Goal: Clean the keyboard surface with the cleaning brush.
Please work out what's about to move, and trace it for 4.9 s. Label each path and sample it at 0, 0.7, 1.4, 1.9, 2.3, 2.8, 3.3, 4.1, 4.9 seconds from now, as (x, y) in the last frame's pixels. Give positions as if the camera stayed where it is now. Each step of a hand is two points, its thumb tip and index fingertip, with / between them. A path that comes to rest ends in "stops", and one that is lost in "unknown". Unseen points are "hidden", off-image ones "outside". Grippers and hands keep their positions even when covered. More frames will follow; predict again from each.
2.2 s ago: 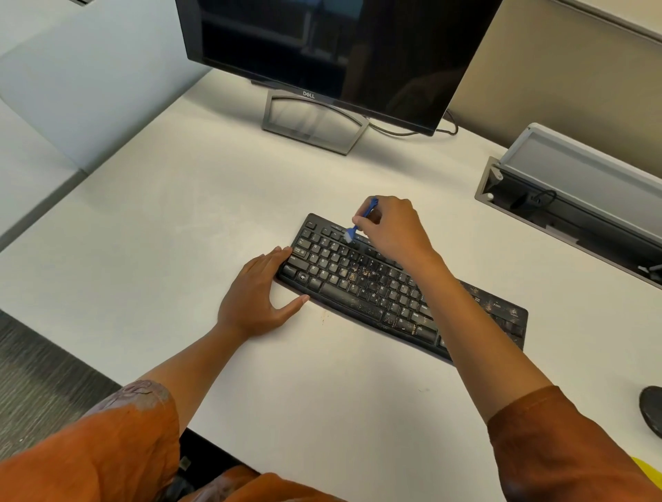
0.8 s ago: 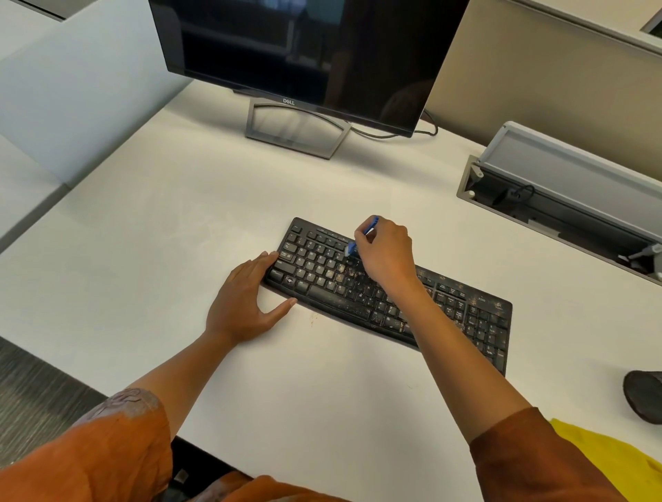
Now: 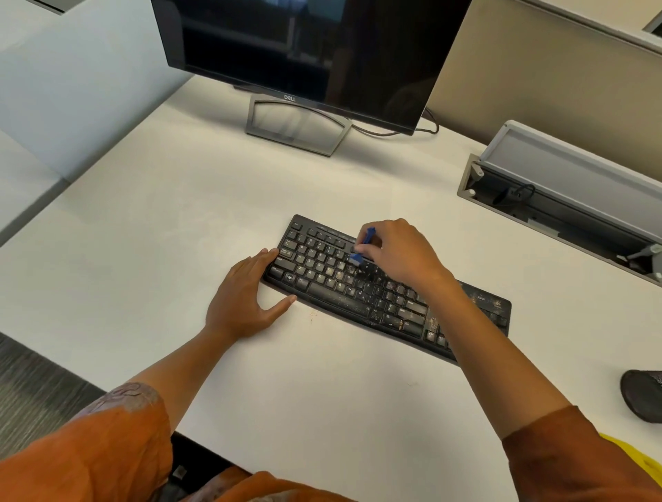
small blue cleaning brush: (363, 245) (368, 249) (368, 257) (367, 250) (368, 255) (362, 262) (351, 256) (353, 253) (361, 261)
right hand: (356, 245)/(357, 249) (368, 242)/(366, 251) (368, 248)/(364, 258) (362, 250)/(360, 255) (364, 250)/(363, 257) (363, 253)/(361, 267) (349, 252)/(345, 261) (344, 251)/(342, 257) (355, 260)/(355, 267)

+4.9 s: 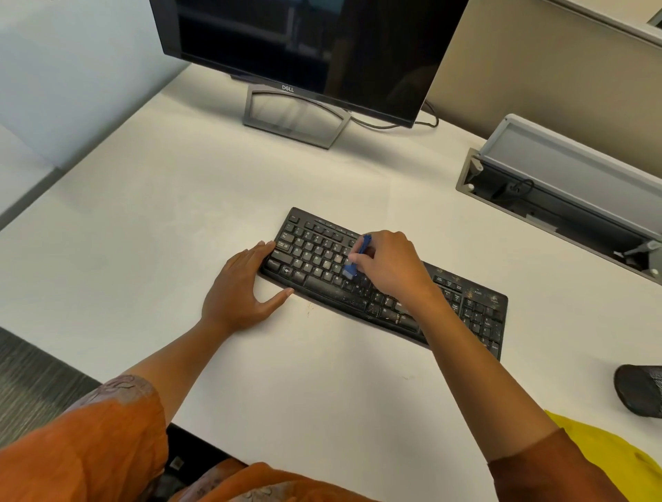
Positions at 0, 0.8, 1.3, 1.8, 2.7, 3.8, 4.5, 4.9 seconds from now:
small blue cleaning brush: (358, 255) (347, 275) (367, 262) (362, 264) (355, 273) (357, 274) (361, 267) (358, 269)
right hand: (353, 253)/(353, 260) (348, 268)/(343, 280) (366, 256)/(363, 264) (363, 256)/(359, 269) (359, 265)/(352, 274) (358, 262)/(356, 274) stops

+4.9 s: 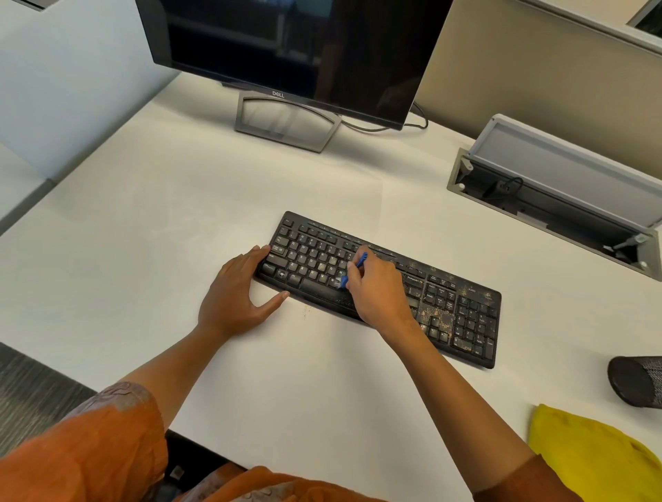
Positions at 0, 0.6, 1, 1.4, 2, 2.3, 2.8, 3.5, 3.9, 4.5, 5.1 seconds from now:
small blue cleaning brush: (353, 270) (351, 250) (352, 244) (343, 244) (341, 239) (340, 246) (346, 241) (335, 248) (326, 258) (329, 242) (310, 255)
right hand: (353, 261)/(353, 274) (352, 243)/(351, 253) (350, 240)/(350, 251) (342, 239)/(340, 250) (340, 232)/(340, 243) (340, 237)/(338, 247) (343, 238)/(342, 248) (333, 240)/(331, 250) (328, 245)/(325, 255) (328, 234)/(327, 244) (312, 247)/(308, 258)

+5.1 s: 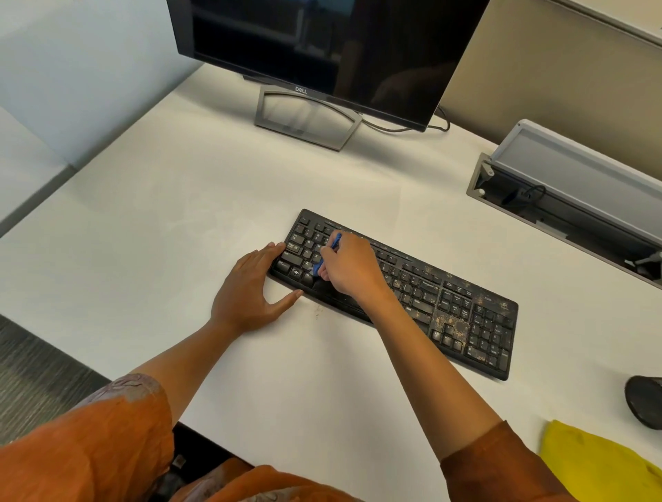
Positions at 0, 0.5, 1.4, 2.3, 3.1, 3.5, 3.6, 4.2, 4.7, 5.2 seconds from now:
small blue cleaning brush: (327, 255) (328, 244) (317, 248) (305, 255) (304, 254) (320, 245) (325, 244) (300, 261) (335, 232) (346, 244)
right hand: (329, 247)/(324, 258) (330, 238)/(327, 251) (323, 242)/(315, 253) (309, 247)/(304, 258) (304, 244)/(301, 254) (325, 236)/(320, 247) (327, 236)/(324, 246) (298, 253)/(298, 264) (336, 224)/(333, 229) (342, 237)/(347, 248)

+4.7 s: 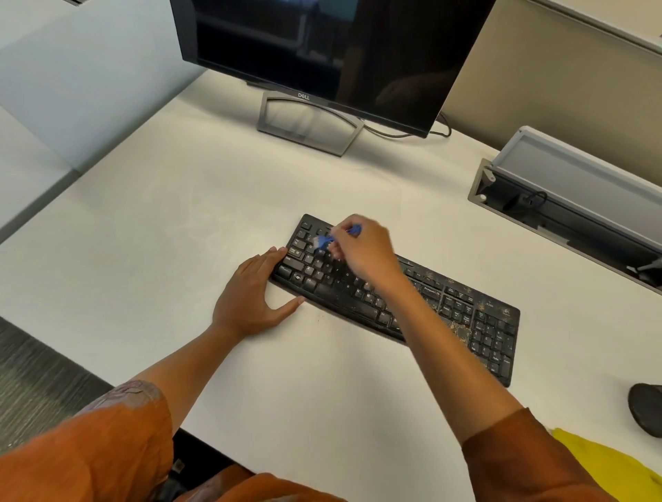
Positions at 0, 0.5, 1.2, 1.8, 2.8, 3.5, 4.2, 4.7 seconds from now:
small blue cleaning brush: (336, 237) (348, 250) (340, 275) (361, 290) (393, 313) (392, 326) (395, 297) (389, 306)
left hand: (301, 296)/(285, 251) (301, 296)/(285, 251) (301, 296)/(285, 250) (300, 297)/(284, 251) (300, 299)/(285, 252) (321, 307)/(305, 232) stops
right hand: (337, 230)/(335, 234) (344, 242)/(348, 253) (337, 276)/(334, 284) (359, 295)/(351, 300) (395, 307)/(385, 319) (396, 313)/(391, 328) (398, 290)/(389, 302) (396, 291)/(387, 306)

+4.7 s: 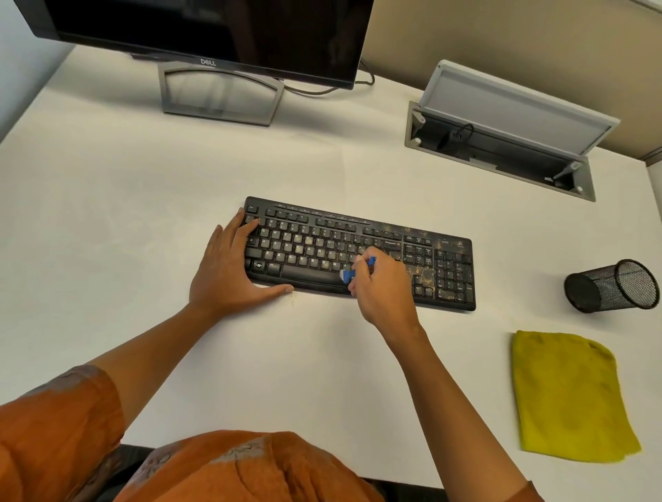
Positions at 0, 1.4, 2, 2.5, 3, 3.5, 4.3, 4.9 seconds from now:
small blue cleaning brush: (358, 269) (350, 249) (348, 235) (345, 246) (347, 253) (345, 256) (328, 241) (329, 244)
right hand: (361, 253)/(355, 270) (352, 232)/(346, 250) (349, 223)/(341, 241) (346, 236)/(341, 254) (349, 237)/(342, 257) (353, 237)/(345, 255) (331, 228)/(323, 248) (333, 230)/(325, 249)

